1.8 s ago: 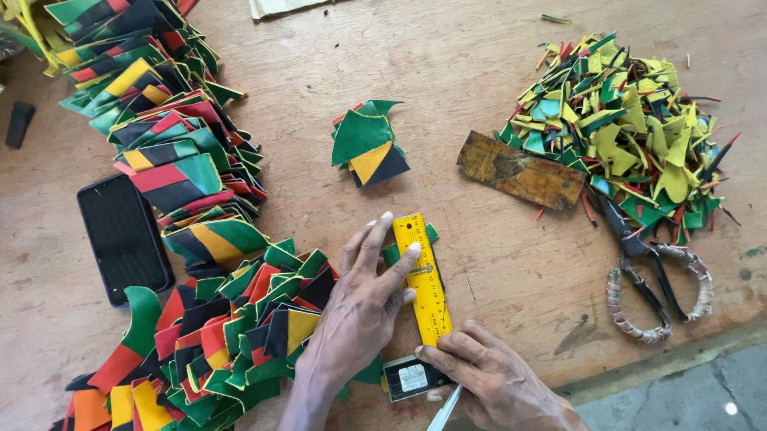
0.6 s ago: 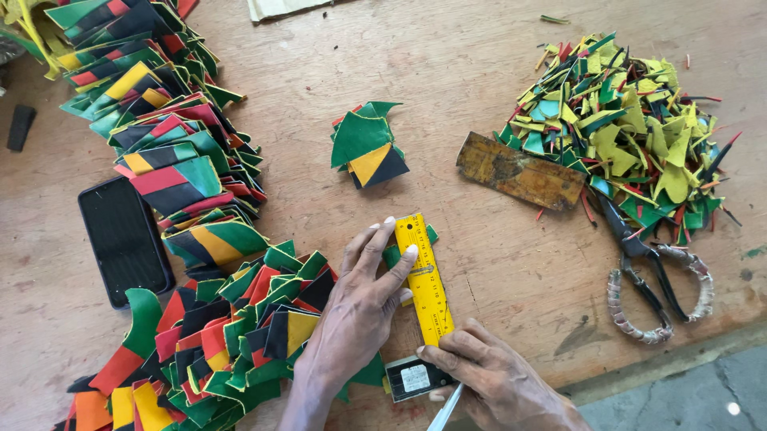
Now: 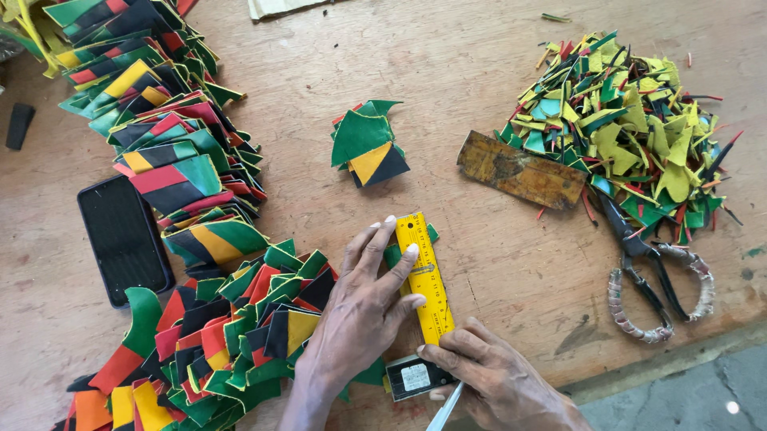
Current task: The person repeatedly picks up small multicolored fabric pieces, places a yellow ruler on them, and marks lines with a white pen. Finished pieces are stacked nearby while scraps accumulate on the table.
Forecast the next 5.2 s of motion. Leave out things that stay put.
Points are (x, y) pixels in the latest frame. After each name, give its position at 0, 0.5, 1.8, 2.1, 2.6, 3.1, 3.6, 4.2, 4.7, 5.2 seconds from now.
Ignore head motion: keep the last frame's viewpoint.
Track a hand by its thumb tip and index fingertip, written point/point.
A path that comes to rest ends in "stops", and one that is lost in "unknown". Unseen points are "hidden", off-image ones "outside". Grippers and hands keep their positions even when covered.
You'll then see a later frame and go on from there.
yellow try-square ruler with black handle: (429, 298) (424, 301) (427, 302) (478, 297) (479, 293) (483, 293) (477, 281) (480, 281) (482, 291) (483, 295)
white pen: (445, 409) (549, 348) (422, 388) (462, 374) (464, 371) (469, 370) (473, 362) (474, 365) (472, 374) (472, 375)
green, yellow and black fabric piece: (401, 259) (400, 258) (405, 270) (412, 265) (415, 264) (373, 161) (366, 161) stops
green, red and black fabric piece: (370, 371) (370, 371) (370, 371) (370, 371) (370, 371) (370, 371) (358, 363) (390, 316) (382, 303) (416, 279)
fabric piece with pointed green end: hidden hidden hidden hidden (325, 395) (325, 395) (334, 393) (380, 345) (381, 338) (381, 338)
left hand: (417, 302)/(416, 251) (420, 304)/(411, 251) (409, 294)/(393, 230) (404, 298)/(399, 253) (406, 268)/(404, 239) (387, 212)/(383, 176) (366, 332)/(372, 323) (380, 327)/(377, 276) (377, 278)/(372, 268) (400, 283)/(405, 246)
right hand: (434, 400)/(422, 352) (490, 324)/(472, 300) (438, 404)/(427, 349) (463, 386)/(464, 341) (471, 377)/(465, 331) (472, 373)/(467, 331) (475, 367)/(463, 318) (476, 368)/(466, 318) (475, 374)/(467, 327) (472, 382)/(466, 332)

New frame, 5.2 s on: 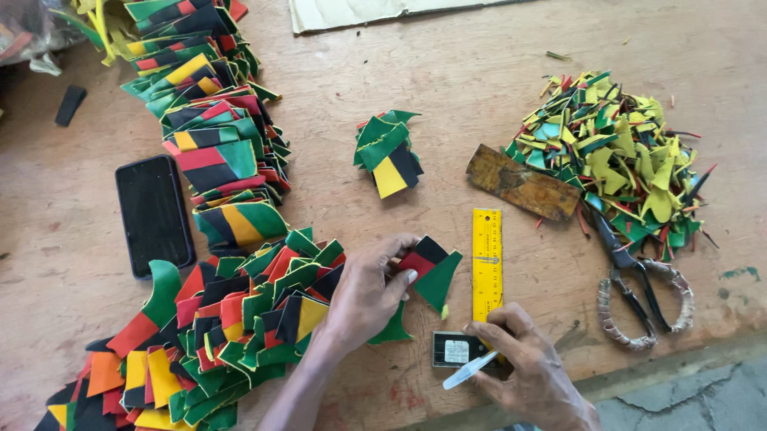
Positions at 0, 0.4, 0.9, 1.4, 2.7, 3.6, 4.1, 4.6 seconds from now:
white pen: (472, 369) (467, 375) (460, 371) (533, 193) (488, 223) stops
green, red and black fabric piece: (429, 269) (433, 239) (439, 239) (433, 238) (449, 237) (448, 230) (456, 230) (460, 229)
worn brown rectangular template: (523, 183) (523, 183) (523, 183) (522, 183) (469, 246) (462, 248) (466, 244) (468, 244)
left hand: (413, 275)/(419, 241) (417, 263)/(416, 214) (416, 261)/(419, 221) (407, 244)/(416, 228) (417, 238)/(417, 223) (427, 289)/(409, 216) (443, 284)/(441, 249) (437, 281)/(442, 250)
right hand: (472, 376)/(468, 328) (470, 384)/(472, 339) (473, 387)/(473, 345) (525, 222)/(558, 182) (475, 231)/(477, 221) (479, 230)/(480, 218) stops

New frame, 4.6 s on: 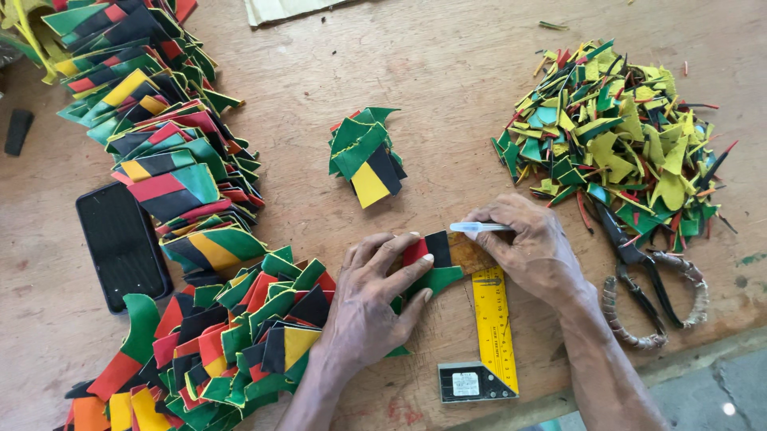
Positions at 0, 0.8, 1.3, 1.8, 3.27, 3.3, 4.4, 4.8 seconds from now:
yellow try-square ruler with black handle: (491, 311) (491, 311) (491, 311) (491, 311) (491, 311) (491, 311) (447, 315) (440, 314)
white pen: (483, 226) (481, 226) (489, 206) (478, 222) (507, 202) (500, 218) (451, 425) (447, 421)
green, red and black fabric piece: (433, 265) (431, 263) (428, 266) (428, 269) (427, 270) (426, 269) (416, 292) (417, 286)
worn brown rectangular template: (457, 254) (457, 253) (461, 237) (465, 243) (487, 180) stops
left hand: (425, 296)/(429, 262) (434, 301)/(428, 261) (434, 306)/(425, 253) (434, 301)/(426, 254) (414, 288)/(425, 257) (413, 288)/(424, 257) (412, 319)/(415, 256) (412, 317)/(412, 252)
right hand: (474, 234)/(470, 221) (471, 233)/(469, 220) (489, 212)/(489, 198) (487, 225)/(479, 212) (515, 212)/(507, 187) (509, 223)/(501, 198) (457, 409)/(444, 368) (451, 410)/(435, 365)

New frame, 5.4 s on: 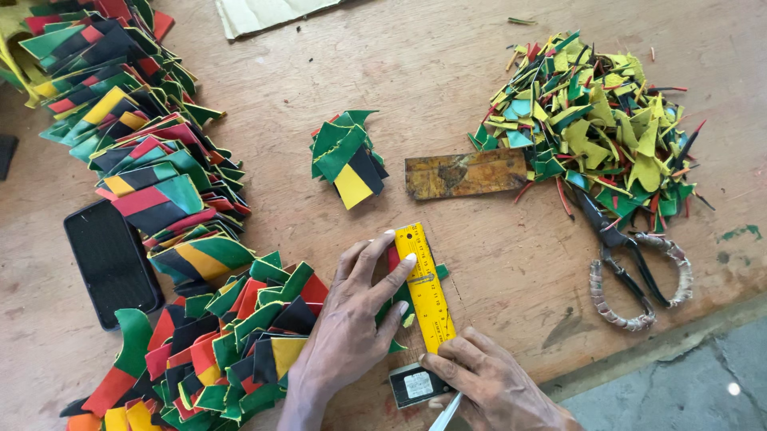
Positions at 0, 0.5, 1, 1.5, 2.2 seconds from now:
white pen: (446, 413) (447, 412) (449, 412) (452, 412) (519, 309)
left hand: (401, 312)/(412, 263) (404, 311)/(413, 263) (404, 311)/(414, 265) (405, 312)/(415, 264) (417, 311)/(410, 264)
right hand: (448, 397)/(424, 358) (442, 401)/(424, 359) (442, 402)/(425, 358) (443, 404)/(428, 358) (463, 293)/(464, 282)

